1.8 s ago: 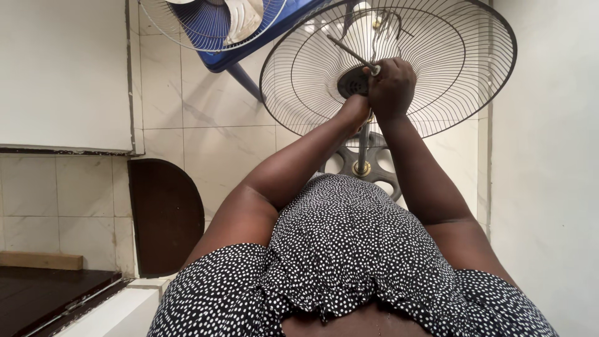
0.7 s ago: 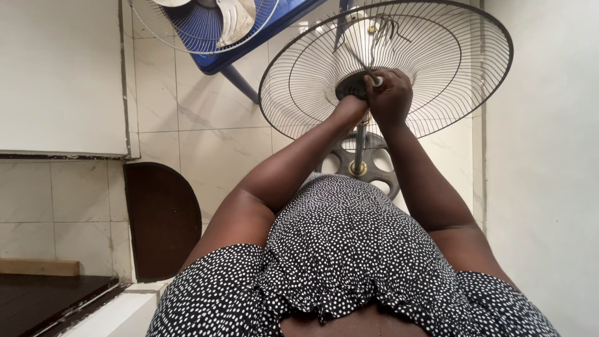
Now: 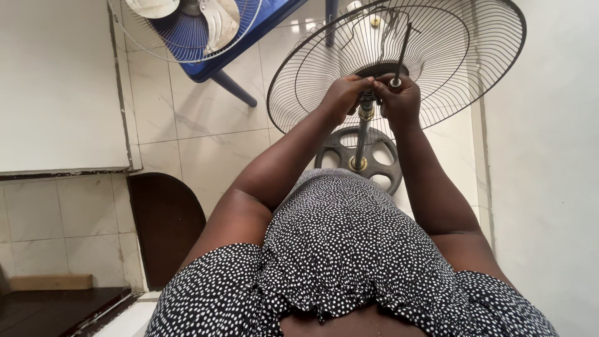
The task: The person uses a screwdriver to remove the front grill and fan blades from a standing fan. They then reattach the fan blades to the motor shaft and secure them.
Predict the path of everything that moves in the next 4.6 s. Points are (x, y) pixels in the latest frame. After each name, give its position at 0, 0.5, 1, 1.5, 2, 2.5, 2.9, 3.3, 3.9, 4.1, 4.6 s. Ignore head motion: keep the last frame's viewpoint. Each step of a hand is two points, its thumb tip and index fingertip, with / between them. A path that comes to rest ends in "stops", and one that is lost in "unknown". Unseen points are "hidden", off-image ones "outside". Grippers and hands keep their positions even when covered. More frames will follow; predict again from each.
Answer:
red-handled screwdriver: (395, 82) (397, 94) (397, 141) (398, 143) (398, 145) (397, 144) (397, 141) (397, 139) (398, 136) (399, 134) (392, 134)
standing fan with black wire grill: (380, 75) (384, 78) (386, 83) (387, 83) (387, 83) (389, 83) (389, 82) (390, 83) (391, 81) (391, 79) (387, 76)
left hand: (369, 79)/(370, 87) (369, 80)/(370, 88) (368, 77)/(365, 88) (373, 78)/(373, 87) (374, 81)/(377, 86) (375, 76)/(379, 87) (375, 77)/(379, 83) (377, 79)/(379, 85) (379, 79)/(382, 83) (384, 81)/(386, 86) (394, 87)/(393, 96)
right hand: (375, 83)/(379, 80) (375, 97)/(383, 89) (394, 153)/(402, 136) (398, 157)/(404, 137) (397, 157)/(403, 141) (399, 151)/(389, 142) (396, 149)/(393, 137) (396, 145)/(393, 133) (405, 139)/(389, 134) (410, 134)/(388, 131) (396, 142)/(382, 135)

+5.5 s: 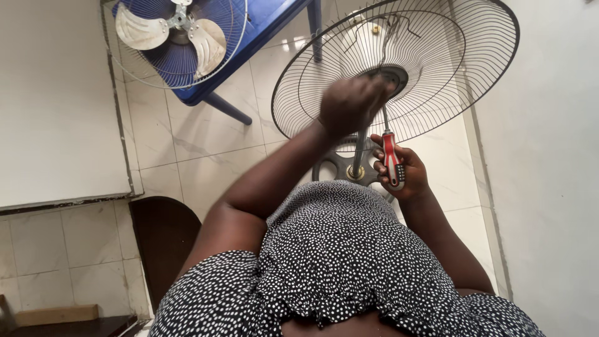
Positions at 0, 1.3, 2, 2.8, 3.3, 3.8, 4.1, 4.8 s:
red-handled screwdriver: (387, 135) (376, 148) (369, 149) (369, 152) (366, 150) stops
standing fan with black wire grill: (388, 81) (365, 94) (356, 98) (351, 102) (349, 102) stops
left hand: (393, 91)/(382, 79) (345, 31)/(333, 40) (332, 41)/(323, 44) (323, 47)/(316, 46) (321, 47)/(313, 48) (314, 45)/(307, 48) stops
right hand: (399, 147)/(373, 138) (376, 156)/(369, 151) (367, 160)/(364, 157) (379, 150)/(361, 150) (376, 147)/(359, 147) (367, 147)/(361, 141) (375, 139)/(359, 137) (371, 137)/(355, 136)

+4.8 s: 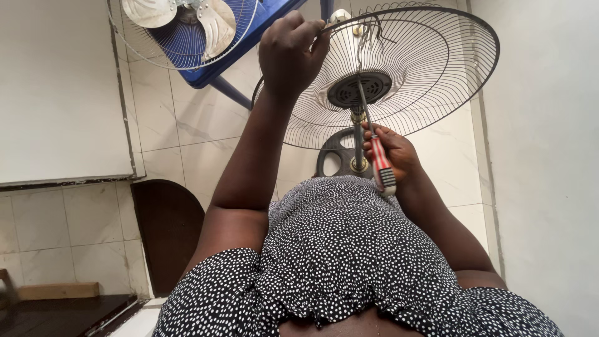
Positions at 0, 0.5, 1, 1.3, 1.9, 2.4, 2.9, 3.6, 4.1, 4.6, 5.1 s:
red-handled screwdriver: (374, 138) (388, 148) (381, 13) (405, 16) (413, 38) (444, 111) (400, 99) (389, 86) (382, 88) (381, 86) (394, 90)
standing fan with black wire grill: (359, 90) (363, 95) (375, 98) (380, 99) (376, 102) (381, 96) (361, 87) (354, 86) (354, 86) stops
left hand: (328, 27)/(318, 27) (337, 32)/(328, 35) (334, 42)/outside (324, 24)/outside (379, 25)/(391, 1) (381, 34)/(391, 22) (322, 11)/(324, 11) (316, 12)/(318, 11) (320, 13)/(325, 10) (321, 17)/(326, 13) (329, 20)/(332, 14)
right hand: (381, 128)/(365, 125) (389, 140)/(379, 136) (367, 29)/(374, 16) (383, 28)/(391, 30) (373, 35)/(385, 33) (422, 105)/(434, 102) (379, 96)/(388, 98) (375, 86)/(381, 87) (373, 86)/(379, 88) (380, 84)/(383, 83) (382, 84)/(387, 85)

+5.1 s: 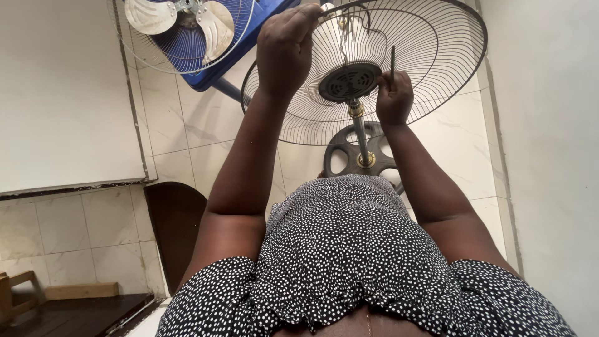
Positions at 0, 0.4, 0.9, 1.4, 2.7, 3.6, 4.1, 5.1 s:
red-handled screwdriver: (392, 82) (397, 95) (409, 113) (423, 128) (451, 284) (434, 260) (475, 328) outside
standing fan with black wire grill: (350, 81) (354, 88) (369, 107) (380, 119) (397, 163) (412, 177) stops
left hand: (315, 15)/(318, 9) (324, 28)/(325, 15) (355, 79)/(367, 60) (402, 129)/(413, 106) (428, 207)/(448, 189) (448, 238)/(454, 230) (460, 334)/(478, 319) outside
right hand: (379, 77)/(384, 78) (382, 83)/(387, 89) (396, 105)/(396, 109) (408, 123)/(407, 127) (441, 271)/(441, 279) (432, 254)/(428, 248) (481, 321)/(475, 312) outside

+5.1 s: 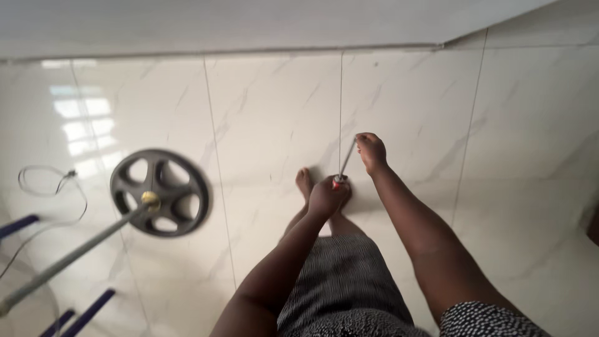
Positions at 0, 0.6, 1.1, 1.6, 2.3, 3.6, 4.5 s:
red-handled screwdriver: (340, 178) (346, 113) (334, 105) (328, 104) (286, 243) outside outside
small metal screw: (376, 65) (376, 65) (370, 59) (352, 86) (240, 258) outside outside
left hand: (346, 186)/(341, 179) (349, 117)/(348, 113) (336, 110)/(335, 107) (336, 110)/(329, 108) (295, 255)/(292, 236) outside outside/(28, 333)
right hand: (357, 136)/(356, 138) (366, 89)/(368, 77) (363, 71)/(364, 69) (332, 93)/(332, 94) (299, 177)/(290, 167) outside outside

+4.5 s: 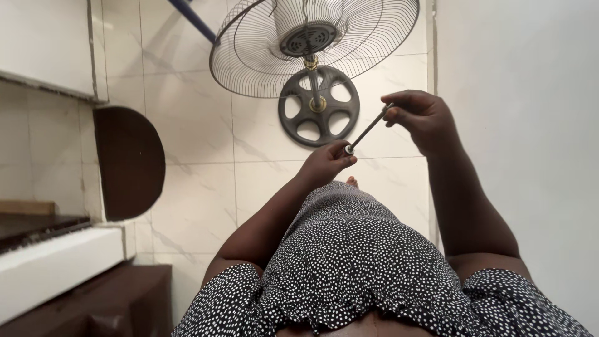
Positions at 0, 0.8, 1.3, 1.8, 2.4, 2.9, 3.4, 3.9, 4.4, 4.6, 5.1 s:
red-handled screwdriver: (350, 149) (357, 107) (364, 100) (354, 93) (349, 90) (347, 85) (350, 87) (354, 84) (356, 80) (353, 82) (358, 78)
small metal screw: (389, 106) (347, 42) (345, 48) (336, 38) hidden hidden hidden hidden hidden hidden hidden
left hand: (355, 160)/(350, 153) (355, 104)/(364, 111) (357, 87)/(358, 88) (345, 68)/(343, 58) (341, 64)/(339, 56) (340, 56)/(335, 43) (335, 49)/(337, 43) (333, 45)/(333, 44) stops
right hand: (389, 112)/(384, 100) (355, 132)/(360, 112) (367, 125)/(365, 115) (358, 115)/(359, 104) (350, 113)/(352, 103) (352, 101)/(344, 97) (358, 95)/(351, 99) (358, 102)/(363, 93) (361, 101)/(372, 88) (365, 95)/(361, 95) (366, 91)/(371, 85)

